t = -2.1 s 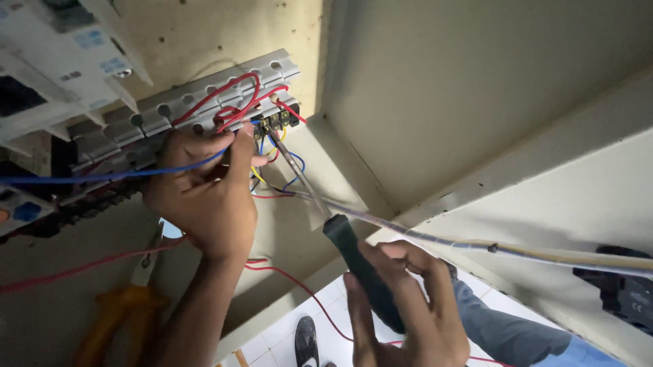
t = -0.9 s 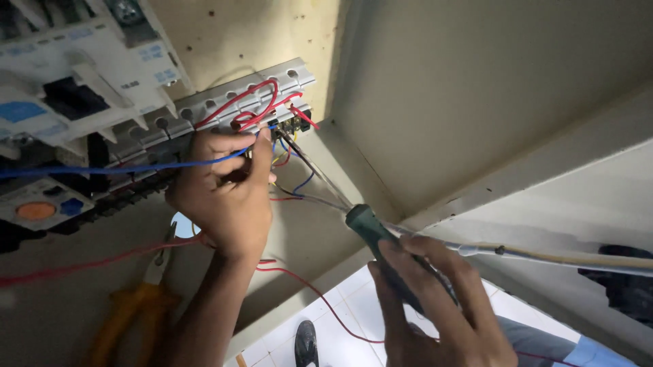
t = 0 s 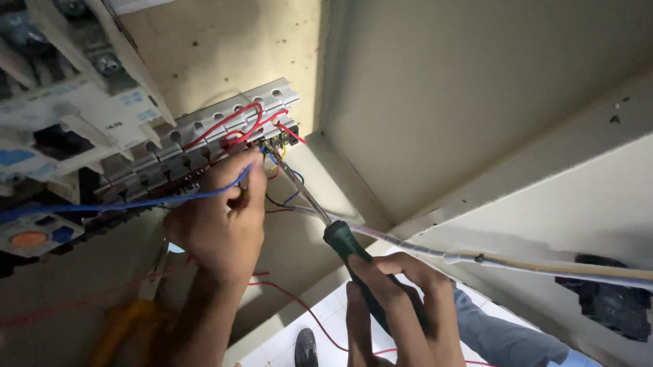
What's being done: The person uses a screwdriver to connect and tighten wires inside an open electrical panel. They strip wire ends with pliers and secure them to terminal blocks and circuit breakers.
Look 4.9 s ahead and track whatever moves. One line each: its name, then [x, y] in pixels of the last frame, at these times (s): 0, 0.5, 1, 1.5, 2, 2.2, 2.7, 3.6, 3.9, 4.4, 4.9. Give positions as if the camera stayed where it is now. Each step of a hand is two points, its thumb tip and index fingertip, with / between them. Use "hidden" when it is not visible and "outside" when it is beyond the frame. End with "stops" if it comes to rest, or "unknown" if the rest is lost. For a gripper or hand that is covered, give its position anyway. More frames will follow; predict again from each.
green-handled screwdriver: [341, 238] [340, 242] [339, 242] [339, 238] [343, 234] [339, 236] [340, 235] [331, 234] [337, 231] [330, 234] [325, 235]
blue wire: [133, 205] [140, 191] [162, 174] [168, 157] [172, 146] [177, 143] [178, 147] [183, 147] [182, 144] [173, 144] [174, 145]
left hand: [248, 150]/[248, 155] [244, 149]/[261, 150] [253, 140]/[254, 142] [261, 136]/[255, 135] [257, 130]/[247, 149] stops
right hand: [365, 277]/[348, 261] [362, 279]/[357, 261] [358, 284]/[366, 263] [357, 277]/[367, 261] [359, 279]/[371, 255] [355, 283]/[375, 257] [354, 289]/[382, 248] [363, 287]/[384, 275] [354, 280]/[373, 266] [351, 281]/[373, 283] [341, 282]/[364, 282]

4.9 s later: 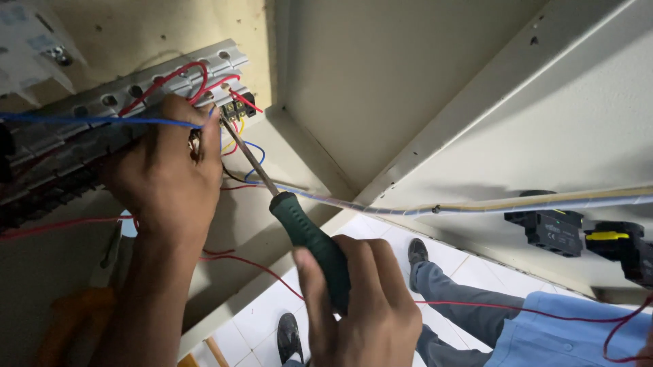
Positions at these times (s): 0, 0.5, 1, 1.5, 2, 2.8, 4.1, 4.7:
green-handled screwdriver: [286, 207] [286, 210] [278, 219] [284, 217] [278, 218] [288, 215] stops
blue wire: [110, 120] [108, 121] [93, 124] [83, 127] [91, 145] [87, 142] [145, 134] [133, 145]
right hand: [304, 254]/[328, 252] [302, 263]/[320, 238] [292, 270]/[313, 256] [273, 274]/[323, 244] [281, 252]/[319, 234] [310, 276]/[331, 258] [321, 237]/[298, 267] [289, 261]/[304, 240]

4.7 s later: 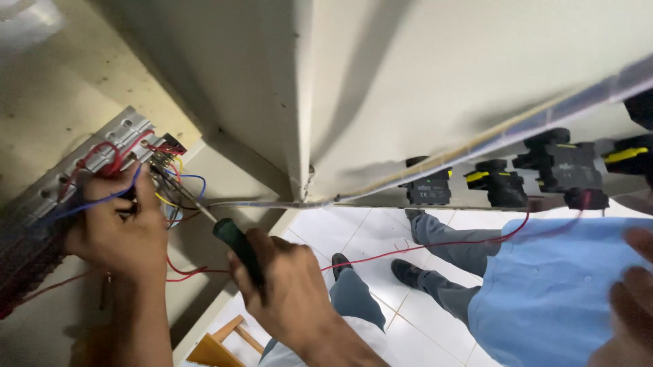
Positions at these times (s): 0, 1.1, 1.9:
green-handled screwdriver: [221, 226] [219, 226] [246, 255]
blue wire: [80, 209] [51, 217] outside
left hand: [136, 160]/[130, 180] [111, 173]/[110, 178] [252, 286]/[182, 256]
right hand: [229, 260]/[240, 241] [228, 255]/[243, 273] [247, 320]/[261, 319]

